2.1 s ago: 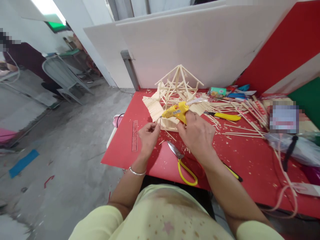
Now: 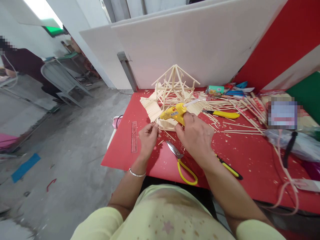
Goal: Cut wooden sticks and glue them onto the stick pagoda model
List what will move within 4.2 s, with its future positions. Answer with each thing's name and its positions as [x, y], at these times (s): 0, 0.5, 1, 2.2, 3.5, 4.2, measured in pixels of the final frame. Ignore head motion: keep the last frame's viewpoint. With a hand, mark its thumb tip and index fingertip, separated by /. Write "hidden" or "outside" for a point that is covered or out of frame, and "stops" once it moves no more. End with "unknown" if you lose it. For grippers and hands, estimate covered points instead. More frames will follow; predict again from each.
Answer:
yellow hot glue gun: [175, 113] [176, 113] [176, 115] [176, 121] [178, 117] [177, 117]
right hand: [180, 123]/[185, 116] [181, 123]/[185, 115] [182, 125]/[185, 118] [181, 131]/[185, 123] [182, 128]/[186, 118] [182, 129]/[186, 119]

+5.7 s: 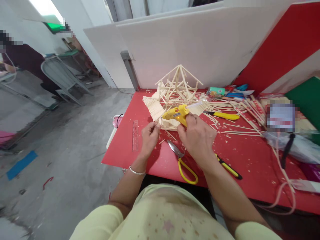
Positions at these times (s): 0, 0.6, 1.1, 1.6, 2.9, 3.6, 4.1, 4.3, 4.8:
short wooden stick: [157, 123] [157, 122] [158, 122] [158, 122] [158, 121] [158, 122] [158, 117] stops
left hand: [160, 125]/[159, 133] [161, 124]/[160, 132] [161, 124]/[161, 132] [160, 123]/[160, 132] [160, 123]/[161, 130] [160, 124]/[160, 129] [161, 124]/[156, 114] [161, 124]/[158, 113] [161, 123]/[160, 114]

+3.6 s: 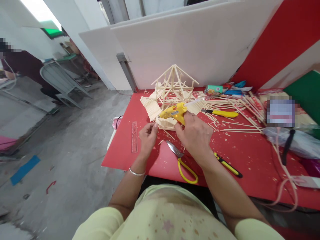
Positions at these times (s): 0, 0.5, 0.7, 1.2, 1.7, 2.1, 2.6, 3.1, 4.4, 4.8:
left hand: [157, 125]/[158, 129] [158, 125]/[153, 115] [158, 125]/[155, 114] [158, 124]/[156, 115] stops

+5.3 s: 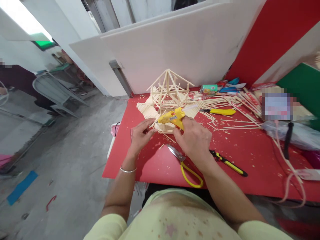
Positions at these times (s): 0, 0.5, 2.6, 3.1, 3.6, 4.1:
yellow hot glue gun: [174, 117] [175, 115] hidden [237, 144] stops
left hand: [157, 130]/[156, 121] [157, 130]/[156, 121] [157, 136]/[157, 131] [162, 140]/[165, 134] [164, 141]/[167, 138] [166, 142]/[168, 141]

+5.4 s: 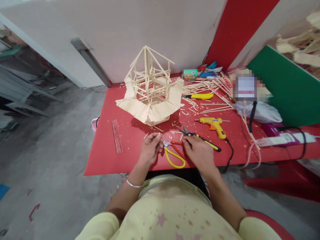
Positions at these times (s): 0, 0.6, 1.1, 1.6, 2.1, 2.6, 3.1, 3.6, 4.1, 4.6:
scissors with yellow and red handles: [167, 145] [167, 145] [171, 149] [167, 151] [161, 152] [157, 152] [155, 153] [157, 151] [158, 151] [160, 149]
short wooden stick: [160, 135] [159, 135] [148, 135] [139, 139] [139, 141] [136, 142] [135, 144] [135, 144] [137, 143] [134, 142]
left hand: [161, 135]/[160, 136] [160, 135]/[159, 135] [149, 136]/[148, 137] [140, 139]/[140, 141] [142, 142]/[142, 142] [140, 144]/[139, 145] [138, 146]/[139, 148] [139, 145]/[140, 146] [140, 145]/[142, 148] [134, 141]/[134, 142]
right hand: [185, 140]/[184, 140] [175, 156]/[171, 145] [171, 157]/[175, 144] [162, 160]/[165, 144] [159, 160]/[159, 146] [154, 160]/[153, 148] [151, 161]/[151, 154] [152, 160]/[155, 147] [154, 160]/[156, 148] [156, 156]/[157, 144]

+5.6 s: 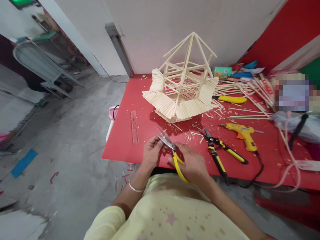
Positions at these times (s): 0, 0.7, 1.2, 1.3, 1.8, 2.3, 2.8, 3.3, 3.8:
scissors with yellow and red handles: [174, 149] [171, 151] [170, 150] [170, 150] [170, 149] [171, 154] [173, 153] [174, 155] [183, 149]
short wooden stick: [161, 138] [158, 141] [159, 140] [160, 140] [160, 140] [161, 142] [161, 143] [161, 144] [162, 141]
left hand: [163, 140]/[162, 142] [161, 141]/[161, 142] [161, 141]/[161, 142] [161, 141]/[161, 142] [162, 141]/[162, 142] [161, 144]/[162, 145] [163, 144]/[164, 146] [163, 146]/[163, 149] [162, 142]/[162, 144]
right hand: [173, 156]/[174, 145] [169, 157]/[170, 147] [168, 156]/[170, 146] [167, 156]/[170, 145] [168, 156]/[170, 148] [170, 159]/[172, 156] [169, 160]/[174, 151] [171, 159]/[175, 156] [181, 154]/[186, 144]

